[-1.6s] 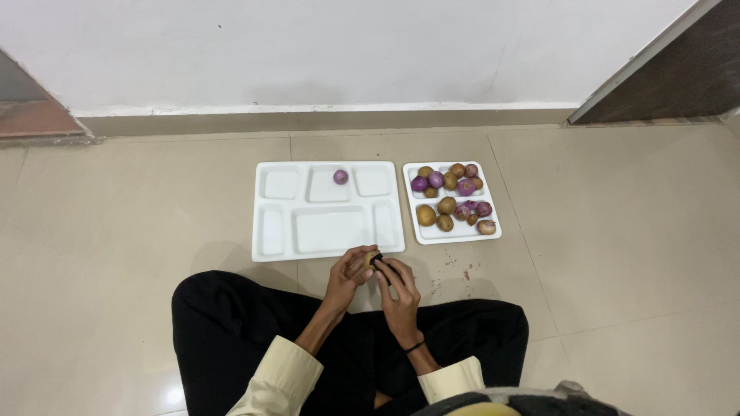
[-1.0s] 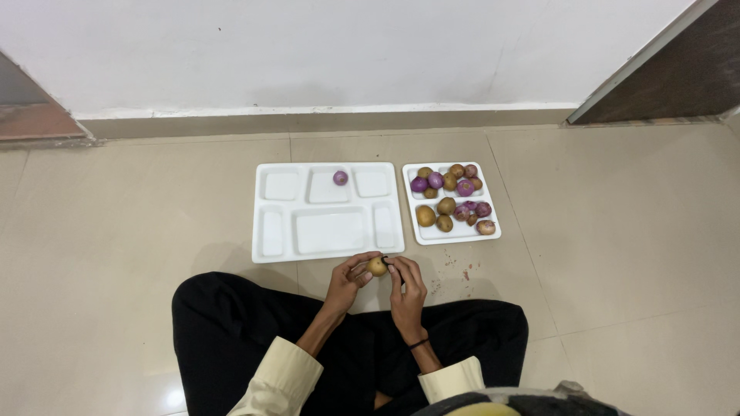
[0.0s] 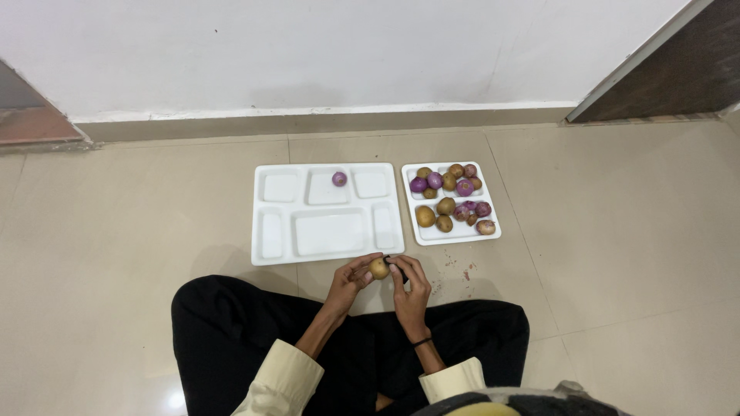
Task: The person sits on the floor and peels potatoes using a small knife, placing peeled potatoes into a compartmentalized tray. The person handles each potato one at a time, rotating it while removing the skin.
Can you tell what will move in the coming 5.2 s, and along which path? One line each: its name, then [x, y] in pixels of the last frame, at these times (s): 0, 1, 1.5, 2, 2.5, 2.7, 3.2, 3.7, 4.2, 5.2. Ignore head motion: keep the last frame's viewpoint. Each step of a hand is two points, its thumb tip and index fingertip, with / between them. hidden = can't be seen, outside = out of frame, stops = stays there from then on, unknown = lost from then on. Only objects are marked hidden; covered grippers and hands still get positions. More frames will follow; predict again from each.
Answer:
left hand: [374, 275]/[380, 256] [372, 267]/[377, 253] [372, 266]/[377, 254] [374, 266]/[375, 253] [370, 263]/[379, 254] [367, 260]/[376, 251] [369, 262]/[377, 253] [370, 265]/[375, 254] [371, 267]/[378, 257] [367, 262]/[377, 255]
right hand: [392, 266]/[390, 259] [371, 279]/[385, 253] [375, 278]/[387, 256] [375, 277]/[385, 258] [391, 270]/[387, 256] [387, 276]/[380, 262] [387, 274]/[385, 258] [384, 271]/[386, 261] [388, 270]/[388, 262] [381, 278]/[379, 269]

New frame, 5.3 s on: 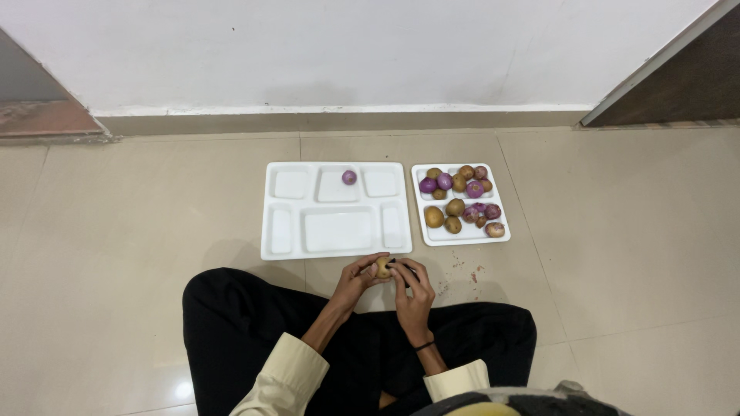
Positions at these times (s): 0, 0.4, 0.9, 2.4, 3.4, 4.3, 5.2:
left hand: [378, 262]/[387, 256] [377, 261]/[383, 252] [377, 260]/[380, 254] [383, 271]/[367, 248] [384, 267]/[382, 247] [381, 268]/[384, 249] [385, 275]/[390, 257]
right hand: [394, 271]/[394, 262] [377, 281]/[389, 259] [386, 274]/[395, 253] [387, 272]/[386, 259] [409, 264]/[398, 257] [388, 272]/[388, 261] [398, 267]/[405, 260]

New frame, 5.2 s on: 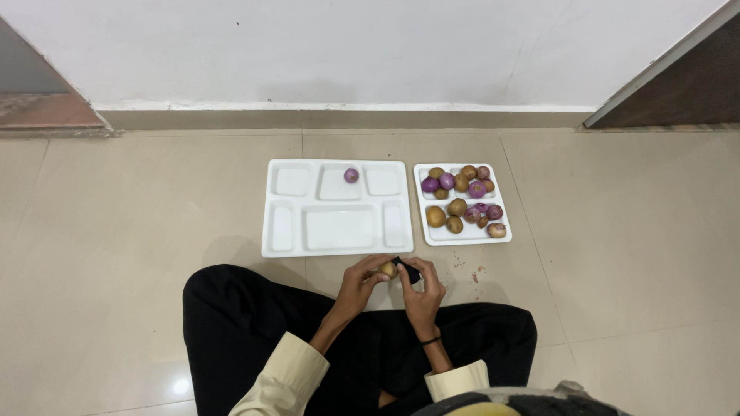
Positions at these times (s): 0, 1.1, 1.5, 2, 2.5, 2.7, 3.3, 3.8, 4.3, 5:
small yellow-brown potato: [387, 269] [386, 265] [384, 263] [381, 264] [386, 262] [384, 261] [385, 262] [380, 256] stops
small black peeler: [407, 270] [408, 265] [405, 265] [393, 259] [397, 259] [397, 258] [393, 255] [389, 255] stops
left hand: [387, 275]/[392, 256] [383, 264]/[386, 247] [374, 257]/[387, 250] [380, 260]/[384, 256] [387, 270]/[389, 256] [386, 268]/[386, 257] [386, 267]/[382, 260] [377, 256]/[382, 245] [379, 260]/[377, 247] [380, 262]/[381, 252]
right hand: [401, 266]/[408, 259] [400, 264]/[405, 252] [406, 262]/[406, 254] [379, 279]/[383, 254] [396, 268]/[397, 253] [391, 270]/[391, 254] [400, 269]/[393, 251] [395, 269]/[391, 252] [388, 274]/[388, 257] [391, 275]/[390, 260]

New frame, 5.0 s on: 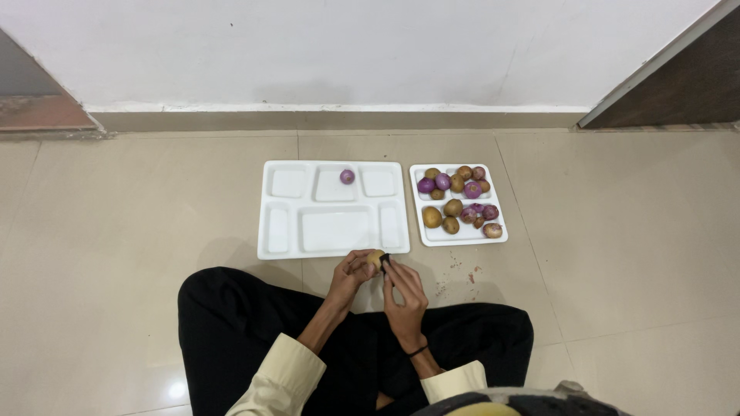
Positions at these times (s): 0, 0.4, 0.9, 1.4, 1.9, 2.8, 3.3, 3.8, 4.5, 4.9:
left hand: [375, 263]/[376, 252] [376, 268]/[378, 256] [376, 269]/[379, 256] [376, 270]/[381, 255] [373, 263]/[374, 248] [366, 255]/[362, 264] [371, 262]/[367, 264] [377, 270]/[375, 265] [376, 267]/[382, 255] [373, 264]/[378, 247]

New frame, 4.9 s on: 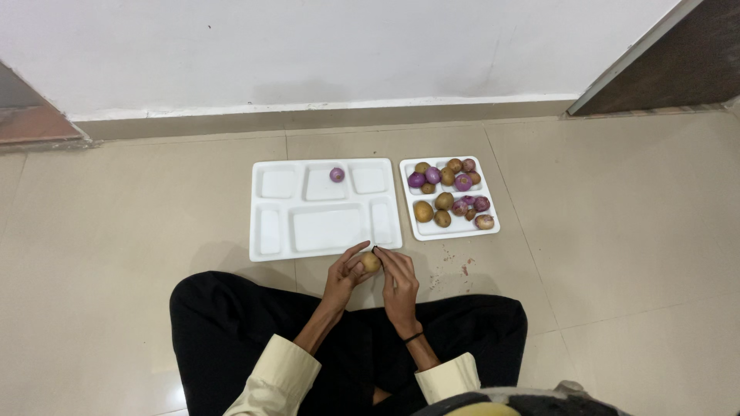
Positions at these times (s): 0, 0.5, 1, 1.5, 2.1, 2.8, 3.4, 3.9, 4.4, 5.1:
left hand: [365, 261]/[369, 243] [356, 254]/[360, 240] [362, 258]/[358, 251] [367, 264]/[364, 247] [374, 266]/[369, 243] [367, 272]/[364, 239] [361, 257]/[365, 248] [362, 256]/[355, 259] [358, 260]/[357, 259] [364, 258]/[371, 249]
right hand: [385, 265]/[378, 249] [377, 267]/[373, 253] [373, 271]/[368, 258] [382, 265]/[382, 250] [386, 264]/[382, 250] [376, 275]/[362, 261] [379, 269]/[377, 255] [376, 267]/[372, 254] [371, 272]/[364, 262] [385, 264]/[383, 251]

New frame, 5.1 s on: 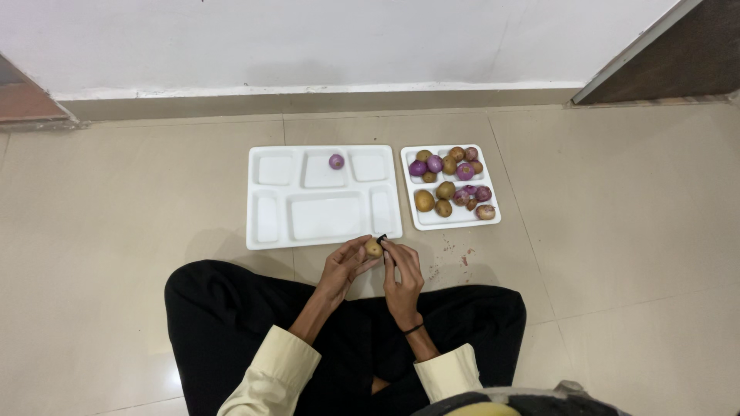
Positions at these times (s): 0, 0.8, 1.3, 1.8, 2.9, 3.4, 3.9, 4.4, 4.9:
small black peeler: [383, 242] [388, 249] [387, 249] [380, 249] [378, 249] [387, 255] [385, 251] [376, 255] [379, 258]
right hand: [386, 254]/[384, 242] [390, 253]/[388, 242] [388, 255]/[386, 243] [380, 257]/[380, 244] [378, 257]/[377, 244] [384, 255]/[386, 243] [382, 253]/[384, 241] [372, 261]/[371, 250] [375, 261]/[377, 251]

